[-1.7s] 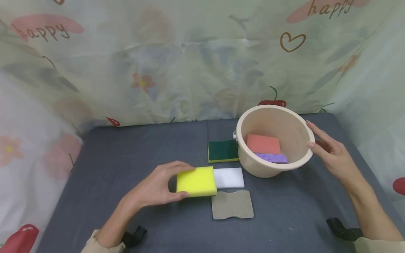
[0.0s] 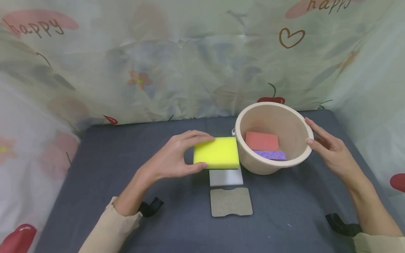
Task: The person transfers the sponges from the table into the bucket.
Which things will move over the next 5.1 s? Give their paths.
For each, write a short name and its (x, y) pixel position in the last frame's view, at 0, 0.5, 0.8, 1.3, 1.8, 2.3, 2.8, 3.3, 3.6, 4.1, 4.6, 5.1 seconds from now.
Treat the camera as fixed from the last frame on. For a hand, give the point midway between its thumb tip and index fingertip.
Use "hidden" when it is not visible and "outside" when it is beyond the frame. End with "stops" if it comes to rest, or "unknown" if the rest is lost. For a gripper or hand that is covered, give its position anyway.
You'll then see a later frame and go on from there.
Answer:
large yellow sponge: (216, 153) (231, 142) (239, 138) (254, 133) (266, 128) (274, 128) (275, 128) (278, 129) (278, 129) (277, 129) (277, 129) (266, 139)
left hand: (211, 152) (224, 143) (231, 139) (245, 133) (257, 129) (265, 127) (267, 128) (270, 128) stops

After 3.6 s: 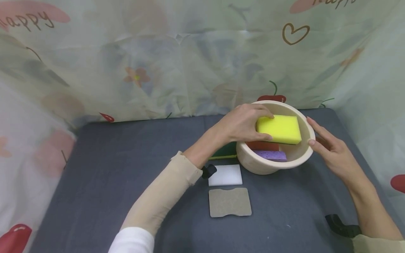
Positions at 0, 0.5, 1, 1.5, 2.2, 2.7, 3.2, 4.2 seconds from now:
large yellow sponge: (278, 129) (278, 129) (278, 129) (267, 139) stops
left hand: (270, 128) (269, 129) (270, 129) (271, 129) (246, 119) (230, 126) (222, 137) (219, 147)

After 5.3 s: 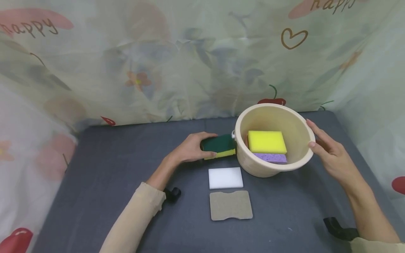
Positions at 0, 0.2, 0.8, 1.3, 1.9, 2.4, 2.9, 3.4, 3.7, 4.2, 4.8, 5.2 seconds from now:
green-topped yellow scouring sponge: (218, 146) (217, 142) (214, 131) (212, 121) (221, 115) (235, 113) (254, 114) (265, 118) (268, 119) (271, 123) (276, 129) (277, 129)
left hand: (217, 144) (215, 140) (213, 129) (210, 120) (216, 115) (230, 113) (248, 114) (260, 118) (262, 119) (265, 123) (270, 128) (271, 129)

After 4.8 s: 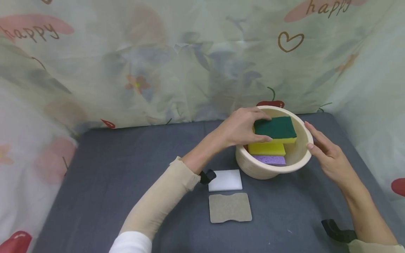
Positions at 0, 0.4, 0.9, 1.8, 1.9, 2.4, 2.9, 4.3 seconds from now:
green-topped yellow scouring sponge: (275, 130) (275, 130) (262, 137) stops
left hand: (268, 130) (270, 130) (269, 132) (259, 129) (255, 128) (243, 131) (232, 135) (218, 170)

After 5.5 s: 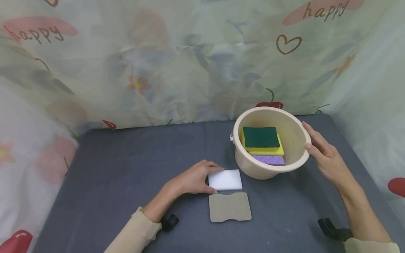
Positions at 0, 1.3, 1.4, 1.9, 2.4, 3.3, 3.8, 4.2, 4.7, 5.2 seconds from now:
white foam sponge: (225, 180) (223, 172) (223, 172) (222, 171) (225, 172) (228, 167) (242, 156) (249, 149) (257, 143) (267, 139)
left hand: (220, 178) (218, 170) (217, 170) (217, 169) (218, 170) (222, 161) (232, 153) (238, 146) (248, 141) (257, 139)

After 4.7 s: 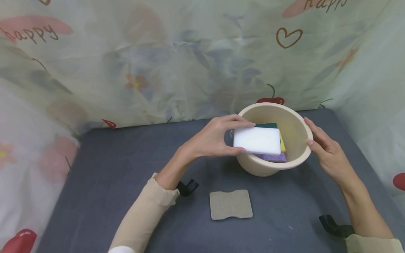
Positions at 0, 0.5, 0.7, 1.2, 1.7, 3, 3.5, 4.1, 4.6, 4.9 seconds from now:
white foam sponge: (257, 141) (267, 136) (270, 137) (273, 139) (272, 141) (267, 150) stops
left hand: (248, 139) (257, 136) (259, 137) (264, 140) (264, 141) (236, 149) (227, 165) (229, 190) (228, 202) (229, 208)

